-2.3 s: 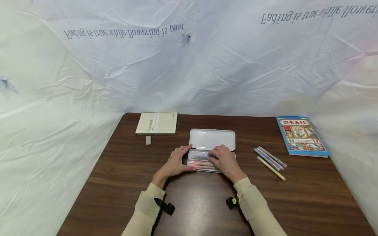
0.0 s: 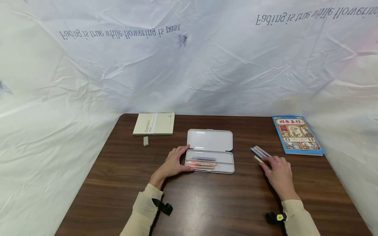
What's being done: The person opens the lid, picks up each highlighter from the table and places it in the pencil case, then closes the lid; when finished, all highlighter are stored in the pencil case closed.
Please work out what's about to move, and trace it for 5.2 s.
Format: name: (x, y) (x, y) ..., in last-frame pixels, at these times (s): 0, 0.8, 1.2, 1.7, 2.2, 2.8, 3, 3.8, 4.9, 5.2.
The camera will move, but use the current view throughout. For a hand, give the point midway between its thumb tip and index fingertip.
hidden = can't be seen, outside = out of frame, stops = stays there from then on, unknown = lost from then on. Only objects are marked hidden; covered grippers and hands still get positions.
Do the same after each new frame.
yellow highlighter: (265, 165) (267, 166) (267, 166) (264, 164) (245, 158) (213, 154) (208, 153) (203, 154) stops
right hand: (265, 163) (269, 167) (268, 167) (266, 165) (245, 158) (213, 155) (207, 154) (202, 155) (202, 155) (208, 154)

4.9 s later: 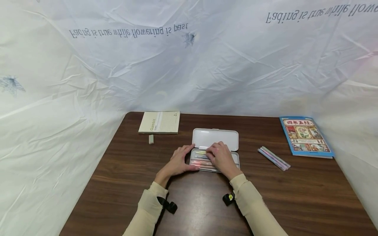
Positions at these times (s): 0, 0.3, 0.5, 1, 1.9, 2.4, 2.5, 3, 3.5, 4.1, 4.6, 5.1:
blue highlighter: (271, 160) (271, 160) (271, 160) (271, 160) (271, 160) (271, 159) (270, 160) (270, 160) (262, 157) (233, 156) (213, 155) (207, 156)
right hand: (208, 154) (214, 154) (222, 154) (245, 155) (275, 162) (275, 162) (275, 163) (274, 162) (266, 159) (238, 158) (216, 157) (210, 159)

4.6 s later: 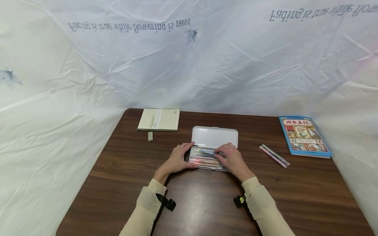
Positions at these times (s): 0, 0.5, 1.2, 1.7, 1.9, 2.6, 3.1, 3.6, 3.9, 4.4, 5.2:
blue highlighter: (213, 153) (207, 154) stops
pink highlighter: (273, 157) (273, 157) (273, 157) (273, 157) (273, 157) (273, 157) (275, 157) (273, 157) (272, 157) (266, 154) (238, 152)
right hand: (216, 156) (210, 157) (209, 158) (212, 156) (216, 155) (263, 153) (274, 156) (274, 156) (273, 157) (267, 154) (238, 152)

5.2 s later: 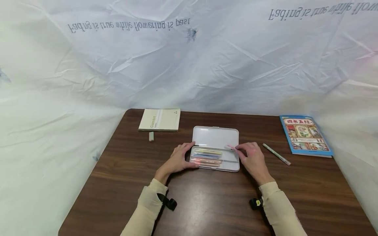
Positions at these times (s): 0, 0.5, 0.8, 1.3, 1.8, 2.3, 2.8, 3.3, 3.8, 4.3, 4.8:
pink highlighter: (239, 151) (217, 150) (209, 150) stops
pale green highlighter: (276, 154) (276, 154) (276, 154) (276, 154) (276, 154) (276, 154) (276, 154) (276, 154) (275, 154) (274, 154) (263, 151)
right hand: (238, 151) (217, 152) (209, 151) (207, 152) (208, 152) (215, 152) (253, 150) (279, 154) (278, 155) (277, 155) (266, 152)

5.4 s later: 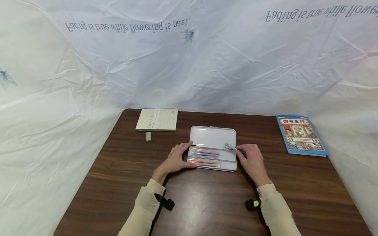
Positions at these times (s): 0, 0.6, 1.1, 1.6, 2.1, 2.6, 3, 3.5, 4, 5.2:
white pencil case: (212, 148) (212, 148) (212, 148) (212, 148) (212, 148) (212, 148) (212, 148) (212, 149) (212, 157) hidden
pale green highlighter: (237, 150) (212, 152) (205, 152) (205, 154) (205, 154) (205, 154) (205, 154) (205, 154) hidden hidden
right hand: (239, 151) (212, 154) (206, 154) (207, 154) (219, 141) (223, 128) (223, 130) (224, 134) (224, 159) unknown

